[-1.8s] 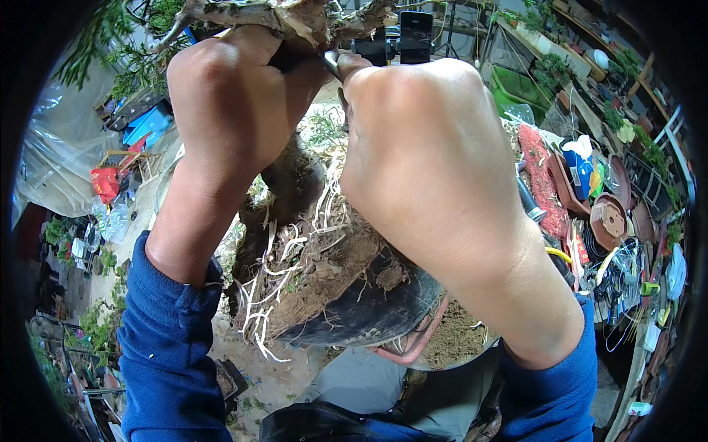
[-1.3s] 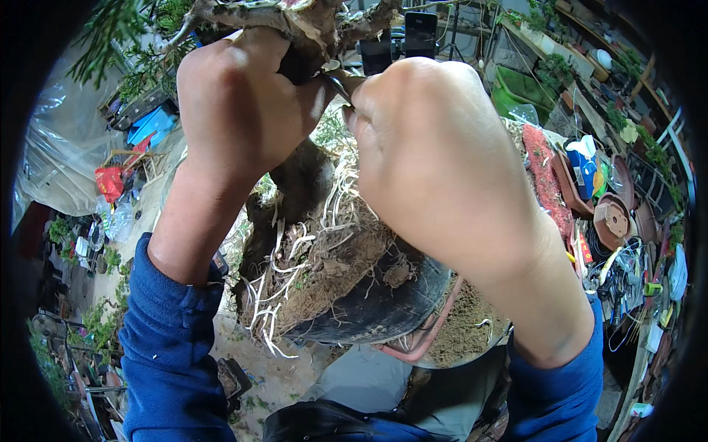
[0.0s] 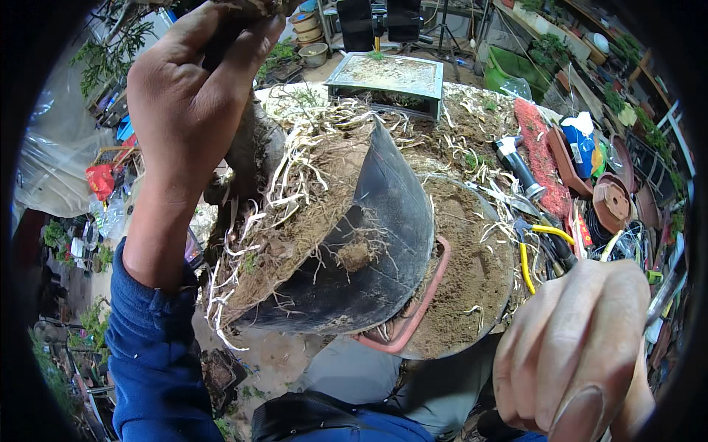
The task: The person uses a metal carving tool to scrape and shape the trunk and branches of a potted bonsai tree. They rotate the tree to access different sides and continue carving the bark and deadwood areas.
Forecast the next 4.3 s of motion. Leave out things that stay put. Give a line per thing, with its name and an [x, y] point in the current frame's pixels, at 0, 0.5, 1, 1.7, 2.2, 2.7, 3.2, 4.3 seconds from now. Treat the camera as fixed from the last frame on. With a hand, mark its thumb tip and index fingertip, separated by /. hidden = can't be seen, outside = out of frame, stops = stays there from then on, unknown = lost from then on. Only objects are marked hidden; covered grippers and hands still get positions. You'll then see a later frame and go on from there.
bonsai tree in black pot: [310, 210] [306, 210] [300, 219] [289, 213] [281, 219] [302, 219] stops
metal carving tool with black handle: [662, 296] [509, 208] [311, 29] [302, 25] [299, 26] [297, 27] [295, 45] [299, 28]
left hand: [253, 34]/[250, 16] [280, 31]/[273, 15] [301, 7]/outside [287, 17]/[279, 20] [272, 32]/[267, 16] [228, 48]/[225, 40] [285, 36]/[265, 19] [256, 38]/[229, 26]
right hand: [604, 438]/[528, 436] [462, 144]/[456, 157] [344, 65]/[349, 63] [330, 55]/[318, 34] [314, 58]/[316, 62] [354, 48]/[361, 42] [344, 82]/[351, 66] [332, 73]/[341, 73]

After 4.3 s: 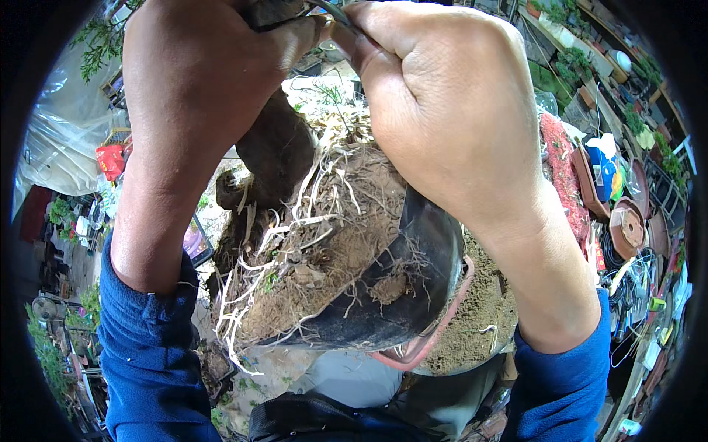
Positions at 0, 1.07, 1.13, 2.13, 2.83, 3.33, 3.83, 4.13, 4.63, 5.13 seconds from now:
bonsai tree in black pot: [321, 227] [321, 230] [320, 230] [323, 225] [321, 232] [302, 245] [294, 230] [273, 257] [279, 266] [285, 266]
metal carving tool with black handle: [338, 15] [338, 27] [337, 27] [318, 35] [533, 200] [550, 230] [523, 176] [412, 222] [349, 158] [282, 81]
left hand: [286, 22]/[256, 7] [294, 32]/[282, 11] [302, 26]/[293, 6] [294, 44]/[269, 14] [325, 95]/[271, 10] [285, 135]/[258, 37] [259, 137]/[224, 52] [262, 124]/[215, 86] [266, 96]/[214, 79] [257, 82]/[235, 47]
right hand: [372, 71]/[383, 72] [382, 63]/[367, 50] [380, 62]/[369, 54] [417, 44]/[430, 21] [493, 114]/[477, 100] [561, 195]/[555, 169] [531, 212]/[511, 202] [438, 255]/[401, 169] [373, 186]/[313, 106] [379, 173]/[319, 137]

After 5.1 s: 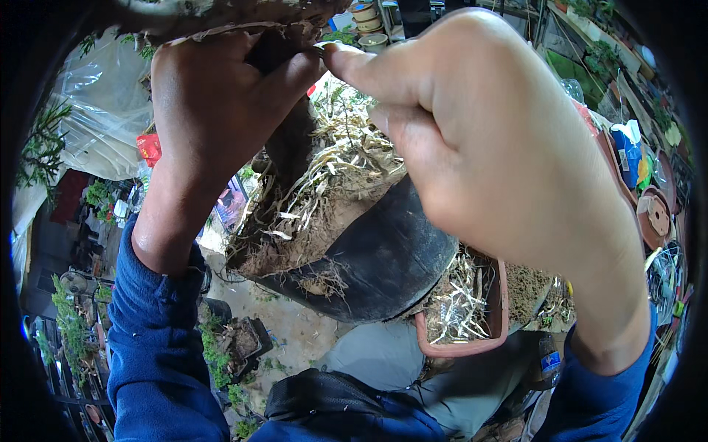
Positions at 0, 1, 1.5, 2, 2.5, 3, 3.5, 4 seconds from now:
bonsai tree in black pot: [321, 210] [324, 200] [327, 201] [320, 197] [324, 204] [306, 197] [299, 199] [307, 205]
metal carving tool with black handle: [323, 46] [324, 56] [318, 61] [313, 68] [339, 78] [303, 74] [301, 88] [338, 109]
left hand: [303, 56]/[284, 30] [319, 91]/[268, 71] [303, 76]/[278, 70] [299, 81]/[258, 83] [315, 132]/[260, 88] [283, 107]/[247, 96] [276, 125]/[243, 94] [293, 136]/[244, 104]
right hand: [397, 111]/[351, 87] [400, 120]/[349, 72] [385, 120]/[332, 84] [404, 87]/[389, 91] [431, 128]/[368, 86] [389, 135]/[329, 92] [398, 147]/[326, 104] [449, 152]/[391, 145]

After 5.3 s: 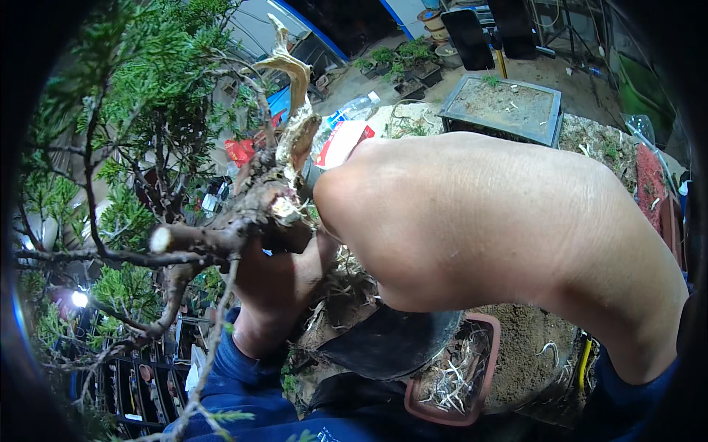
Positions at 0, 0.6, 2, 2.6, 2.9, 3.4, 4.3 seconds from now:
bonsai tree in black pot: [337, 293] [334, 269] [351, 290] [371, 273] [376, 281] [323, 299] [323, 292]
metal carving tool with black handle: hidden [393, 187] [565, 325] [405, 365] [408, 371] [315, 367] [280, 372]
left hand: [331, 232]/[296, 204] [319, 268]/[283, 222] [303, 212]/[327, 139] [331, 167]/[321, 124] [326, 169]/[294, 123] [297, 239]/[263, 155] [306, 171]/[290, 120]
right hand: [425, 262]/[402, 250] [392, 201]/[365, 171] [556, 251]/[552, 268] [384, 337]/[405, 276] [385, 343]/[417, 280] [268, 326]/[295, 280] [241, 310]/[223, 305]

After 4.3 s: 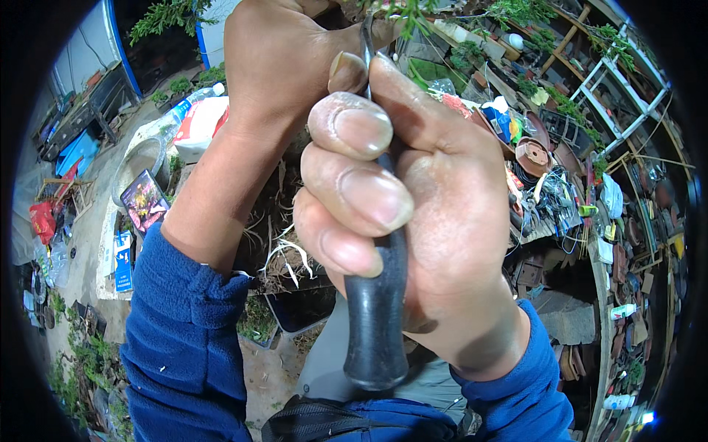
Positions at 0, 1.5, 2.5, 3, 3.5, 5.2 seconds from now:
bonsai tree in black pot: [282, 210] [275, 210] [301, 188] [291, 200] [311, 189] [295, 192]
metal carving tool with black handle: [377, 238] [349, 189] [366, 214] [388, 225] [439, 212] [347, 231]
left hand: [378, 27]/[352, 5] [325, 39]/[305, 23] [366, 35]/[351, 19] [260, 23]/outside [336, 16]/outside [306, 22]/outside
right hand: [417, 59]/[367, 66] [380, 58]/[323, 101] [358, 67]/[339, 115] [366, 86]/[342, 145] [399, 56]/[377, 80] [346, 90]/[339, 118]

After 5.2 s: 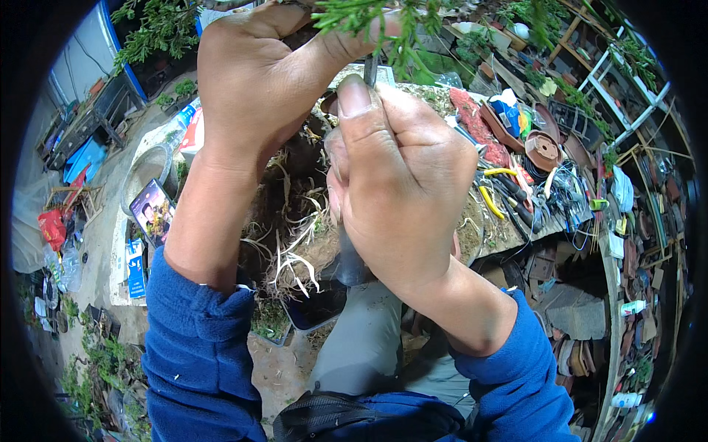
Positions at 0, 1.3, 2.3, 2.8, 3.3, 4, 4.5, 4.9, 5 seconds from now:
bonsai tree in black pot: [299, 204] [334, 194] [327, 194] [331, 191] [334, 193] [336, 191] stops
metal carving tool with black handle: [352, 243] [405, 55] [475, 89] [475, 140] [444, 156] [410, 55] [408, 37] [409, 54] [411, 58]
left hand: [297, 32]/outside [378, 26]/[357, 20] [393, 30]/[374, 28] [354, 19]/[347, 16] [369, 35]/[357, 21] [350, 41]/[339, 32] [341, 35]/[316, 50] [363, 29]/[316, 46] [372, 34]/[340, 25]
right hand: [344, 100]/[340, 128] [393, 81]/[395, 58] [486, 45]/[405, 72] [448, 45]/[369, 66] [419, 97]/[399, 83] [407, 87]/[404, 51] [432, 85]/[435, 62] [421, 92]/[448, 89] [415, 99]/[427, 90]

